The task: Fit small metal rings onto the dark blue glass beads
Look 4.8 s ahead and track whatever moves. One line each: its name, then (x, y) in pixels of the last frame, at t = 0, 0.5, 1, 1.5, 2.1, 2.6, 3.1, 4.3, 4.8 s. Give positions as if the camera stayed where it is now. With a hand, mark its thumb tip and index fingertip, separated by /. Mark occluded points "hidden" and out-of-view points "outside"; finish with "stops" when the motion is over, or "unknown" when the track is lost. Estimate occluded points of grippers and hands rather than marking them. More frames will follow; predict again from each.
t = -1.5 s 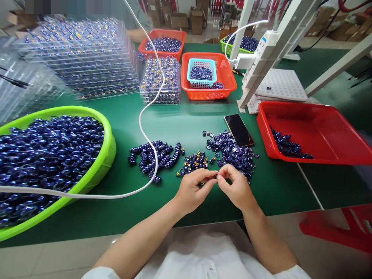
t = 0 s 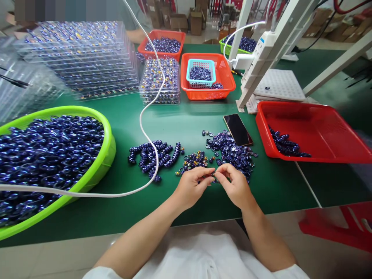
left hand: (214, 179)/(217, 171) (211, 175)/(213, 174) (212, 176)/(213, 173) (212, 173)/(213, 168) (211, 172)/(211, 166) (213, 176)/(213, 173) (212, 177)/(217, 173) (212, 177)/(218, 172) (214, 179)/(215, 177)
right hand: (217, 173)/(217, 176) (218, 182)/(210, 180) (218, 185)/(210, 181) (219, 182)/(212, 180) (216, 181)/(210, 179) (219, 181)/(216, 178) (219, 179)/(216, 177) (219, 176)/(216, 175) (218, 176)/(216, 179)

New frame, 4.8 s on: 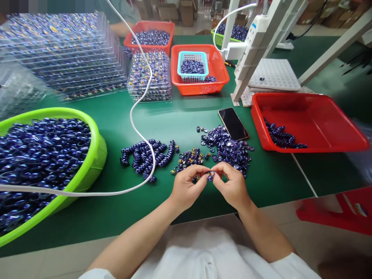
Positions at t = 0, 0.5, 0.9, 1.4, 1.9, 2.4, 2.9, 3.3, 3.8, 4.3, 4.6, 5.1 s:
dark blue bead with metal fitting: (211, 177) (208, 176) (206, 173) (206, 174) (201, 170) (203, 170) (204, 172) (205, 172) (207, 172) (210, 175) (210, 177) (208, 169)
dark blue bead cap: hidden hidden (222, 172) (223, 174) (205, 165) (207, 167) (206, 168) (206, 168) (207, 168) (210, 171) (210, 173) hidden
left hand: (209, 175)/(211, 173) (206, 174)/(207, 172) (205, 171)/(205, 169) (205, 171)/(206, 169) (203, 169)/(203, 166) (203, 168)/(203, 163) (203, 170)/(204, 165) (202, 172)/(207, 166) (203, 173)/(209, 167) (206, 176)/(211, 170) (206, 177)/(211, 173) (206, 174)/(207, 165)
right hand: (214, 173)/(211, 175) (228, 170)/(225, 169) (222, 172)/(221, 172) (225, 175)/(219, 173) (215, 171)/(205, 165) (208, 173)/(208, 167) (207, 173)/(207, 168) (208, 172)/(207, 168) (210, 173)/(208, 169) (210, 173)/(209, 165) (210, 174)/(207, 169) (211, 171)/(208, 166)

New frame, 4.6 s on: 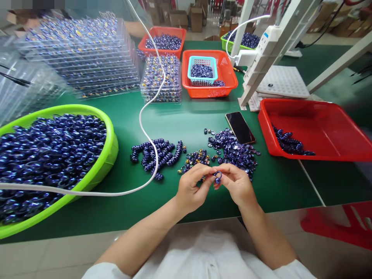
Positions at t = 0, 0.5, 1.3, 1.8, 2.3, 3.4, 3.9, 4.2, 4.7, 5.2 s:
dark blue bead with metal fitting: (218, 178) (216, 170) (217, 178) (216, 183) (215, 186) hidden hidden hidden hidden hidden
dark blue bead: hidden hidden hidden hidden hidden hidden (208, 177) (220, 174) (220, 181) (216, 184)
left hand: (214, 178)/(220, 174) (214, 175)/(215, 166) (220, 186)/(218, 169) (224, 192)/(224, 179) (222, 196)/(220, 178) unknown
right hand: (218, 175)/(214, 170) (219, 172)/(215, 168) (216, 180)/(214, 179) (216, 187)/(215, 187) (215, 188)/(213, 187) (211, 178)/(206, 174) (212, 177)/(211, 178) (222, 175)/(225, 174) (226, 183)/(221, 177) (214, 188)/(211, 181)

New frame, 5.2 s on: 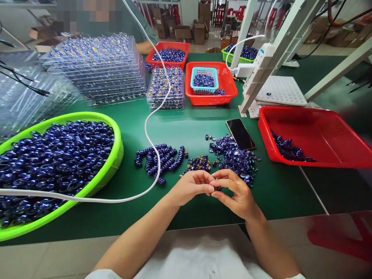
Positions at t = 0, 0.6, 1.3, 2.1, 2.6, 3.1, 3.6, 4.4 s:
dark blue bead: (216, 188) (212, 187) (161, 186) (164, 188) hidden hidden hidden hidden
small metal ring fitting: hidden (216, 187) (209, 193) (210, 193) (209, 193) (212, 187) (216, 186) (217, 178)
dark blue bead shell: hidden hidden hidden hidden (170, 184) (188, 180) (216, 165) (213, 170)
left hand: (216, 189)/(213, 184) (210, 192)/(216, 193) (167, 184)/(165, 181) (170, 187)/(171, 187) (170, 185)/(174, 182) (186, 183)/(185, 181) (215, 171)/(215, 165) (212, 173)/(212, 168)
right hand: (215, 192)/(212, 185) (217, 189)/(216, 186) (216, 190)/(217, 196) (215, 190)/(216, 196) (215, 191)/(216, 196) (216, 187)/(216, 191) (222, 188)/(220, 190) (222, 179)/(221, 181)

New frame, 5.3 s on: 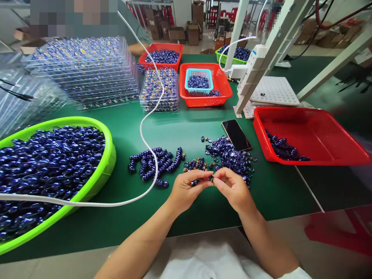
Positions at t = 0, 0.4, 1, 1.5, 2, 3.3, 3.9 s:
small metal ring fitting: (213, 180) (214, 184) (214, 187) (210, 185) (206, 183) hidden hidden
left hand: (212, 183)/(213, 175) (212, 183)/(215, 176) (213, 184)/(216, 177) (213, 181)/(215, 173) (208, 177)/(207, 174) (210, 180)/(211, 179) (212, 180)/(213, 176)
right hand: (215, 179)/(215, 182) (213, 179)/(216, 181) (214, 180)/(217, 184) (213, 177)/(217, 180) (219, 180)/(216, 179) (217, 189)/(205, 191) (219, 184)/(213, 179)

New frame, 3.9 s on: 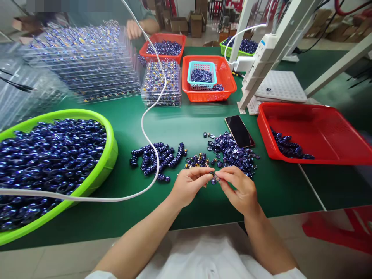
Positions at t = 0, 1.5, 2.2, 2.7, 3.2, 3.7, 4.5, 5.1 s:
dark blue bead cap: hidden hidden (232, 178) (226, 178) (217, 175) (214, 174) (217, 174) (219, 175)
left hand: (214, 176)/(215, 172) (214, 179)/(219, 176) (213, 175)/(214, 172) (217, 181)/(220, 179) (215, 178)/(216, 175) (213, 175)/(213, 169) (216, 180)/(220, 172) (213, 178)/(220, 172)
right hand: (221, 180)/(216, 175) (221, 177)/(218, 177) (234, 181)/(230, 179) (230, 180)/(228, 182) (223, 178)/(218, 171) (219, 178)/(216, 174) (219, 176)/(217, 171) (220, 176)/(216, 171)

